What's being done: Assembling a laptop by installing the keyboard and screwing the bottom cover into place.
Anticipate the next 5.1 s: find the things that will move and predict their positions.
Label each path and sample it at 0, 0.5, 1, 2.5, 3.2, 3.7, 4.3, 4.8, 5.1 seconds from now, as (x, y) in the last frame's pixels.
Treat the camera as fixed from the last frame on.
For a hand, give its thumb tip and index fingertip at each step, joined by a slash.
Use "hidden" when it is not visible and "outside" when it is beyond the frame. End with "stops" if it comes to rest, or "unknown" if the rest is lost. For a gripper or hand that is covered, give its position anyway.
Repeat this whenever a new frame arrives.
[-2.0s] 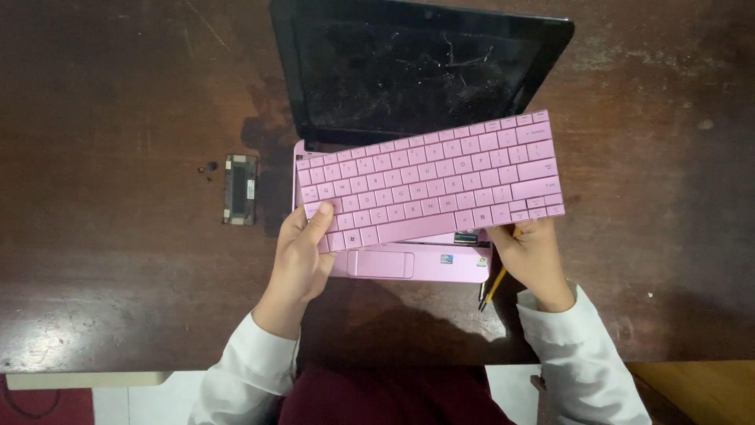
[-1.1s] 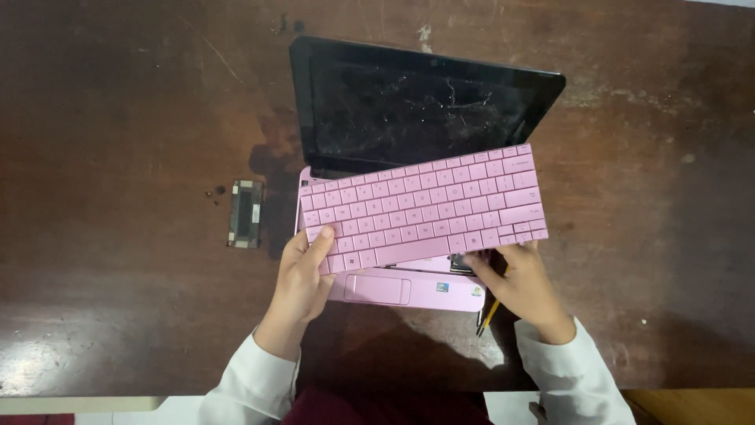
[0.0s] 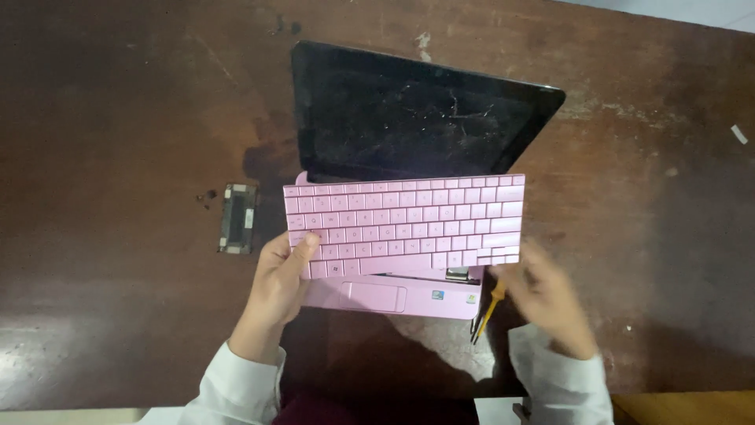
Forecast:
pink laptop keyboard: (405, 226) (397, 245) (385, 241) (387, 235) (387, 235) (390, 239) (399, 238) (395, 248) (391, 241)
left hand: (316, 224)/(331, 239) (317, 241)/(306, 230) (290, 232)/(280, 199) (320, 230)/(325, 200) (334, 235)/(326, 201) (410, 284)/(401, 228) (366, 268)/(342, 211) (350, 274)/(333, 211) (327, 220)/(330, 198)
right hand: (492, 269)/(494, 254) (491, 266)/(502, 225) (471, 252)/(493, 205) (468, 220)/(468, 213) (459, 219)/(460, 213) (461, 222)/(459, 211) (439, 254)/(465, 223) (421, 284)/(460, 230) (466, 252)/(470, 219)

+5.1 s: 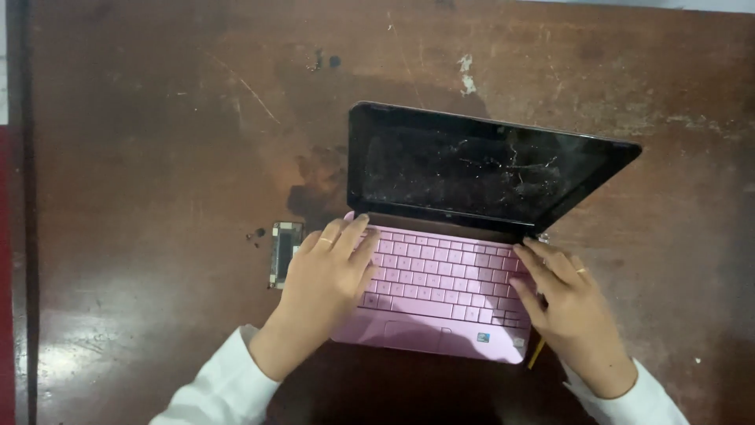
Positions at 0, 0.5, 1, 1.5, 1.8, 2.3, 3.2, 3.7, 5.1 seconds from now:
pink laptop keyboard: (439, 277) (435, 280) (441, 273) (442, 296) (442, 296) (442, 296) hidden hidden hidden
pink laptop: (448, 228) (448, 228) (448, 228) (448, 228) (452, 225) (462, 261) stops
left hand: (373, 257)/(375, 234) (389, 265)/(404, 250) (411, 320)/(408, 257) (467, 368)/(469, 299) (476, 353)/(476, 284) (474, 346)/(475, 275) (475, 345)/(460, 314) (440, 352)/(424, 331) (361, 330)/(360, 269)
right hand: (516, 281)/(519, 247) (505, 291)/(474, 252) (495, 303)/(490, 249) (518, 181)/(553, 127) (500, 148)/(508, 111) (508, 346)/(502, 320) (474, 354)/(487, 342) (546, 378)/(582, 361) (575, 323)/(571, 275)

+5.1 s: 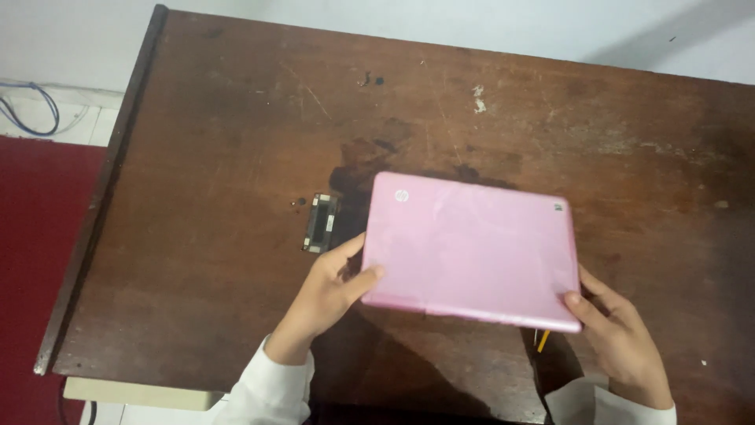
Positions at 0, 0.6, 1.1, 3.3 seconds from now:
pink laptop: (470, 251) (490, 232) stops
left hand: (383, 270)/(384, 227) (375, 252)/(370, 230) (334, 241)/(327, 223) (194, 171)/(208, 179)
right hand: (569, 297)/(563, 262) (536, 279)/(558, 265) (556, 306)/(594, 273) unknown

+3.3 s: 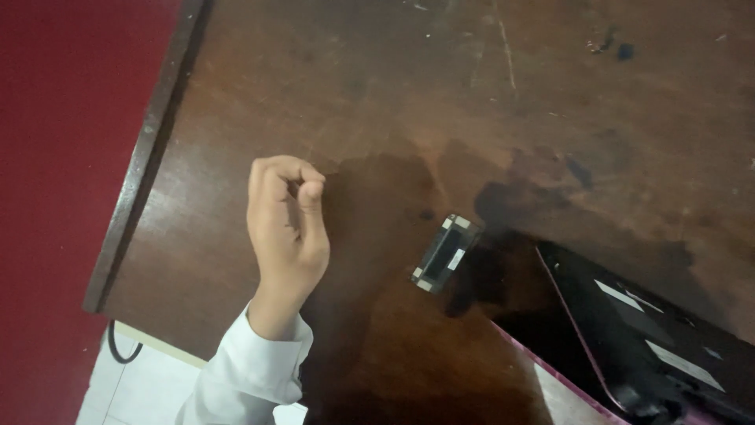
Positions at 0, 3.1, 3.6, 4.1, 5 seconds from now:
tiny black screw: (302, 182) outside outside (726, 419) outside
left hand: (309, 176)/(323, 185) outside outside (558, 342)/(678, 328) (604, 390)/outside

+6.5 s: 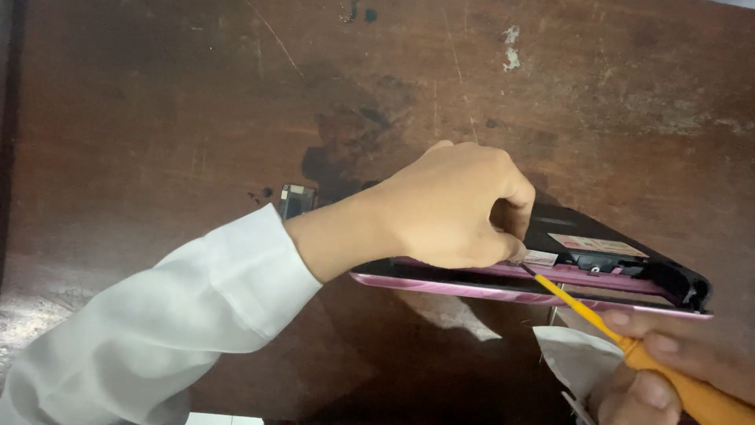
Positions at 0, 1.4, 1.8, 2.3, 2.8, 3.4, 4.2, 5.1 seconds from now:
pink laptop: (531, 262) (547, 296) (593, 356) (593, 356) (593, 356) (593, 356) (593, 356) (552, 301)
yellow screwdriver with red cap: (639, 354) (618, 343) (684, 383) (646, 364) (638, 408) (709, 365) (655, 368) (682, 349)
tiny black screw: (520, 262) hidden hidden hidden hidden hidden (552, 288) (531, 267)
left hand: (525, 256)/(504, 255) (468, 258)/(551, 228) (597, 389)/(679, 352) outside/(693, 366) (622, 395)/(636, 371) (579, 355)/(698, 324) (541, 375)/(560, 215) (499, 303)/(504, 228)
right hand: (659, 347)/(601, 313) (587, 347)/(632, 399) (716, 414)/(692, 341) (647, 350)/(690, 313) outside (714, 329)/outside (638, 393)/(654, 420) (751, 410)/(715, 348)

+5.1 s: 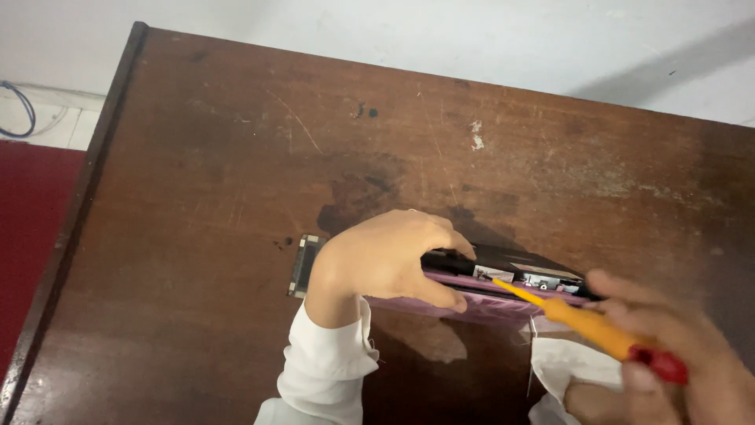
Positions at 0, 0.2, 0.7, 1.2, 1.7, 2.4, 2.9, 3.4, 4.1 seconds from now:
pink laptop: (486, 280) (487, 287) (486, 292) (477, 285) (477, 268) stops
yellow screwdriver with red cap: (584, 322) (555, 329) (550, 330) (556, 331) (565, 335) (561, 334) (551, 328) (553, 339) (561, 345)
left hand: (464, 304)/(469, 258) (462, 308)/(471, 263) (468, 310)/(475, 263) (465, 309)/(475, 263) (466, 316)/(475, 275) (466, 314)/(474, 273) (467, 316)/(476, 275) (469, 317)/(475, 275) (447, 315)/(490, 275)
right hand: (629, 358)/(602, 318) (594, 364)/(564, 341) (558, 346)/(563, 352) (591, 361)/(566, 321) (616, 382)/(622, 378) (573, 384)/(564, 345) (596, 389)/(565, 323) (543, 382)/(571, 319) (570, 340)/(587, 340)

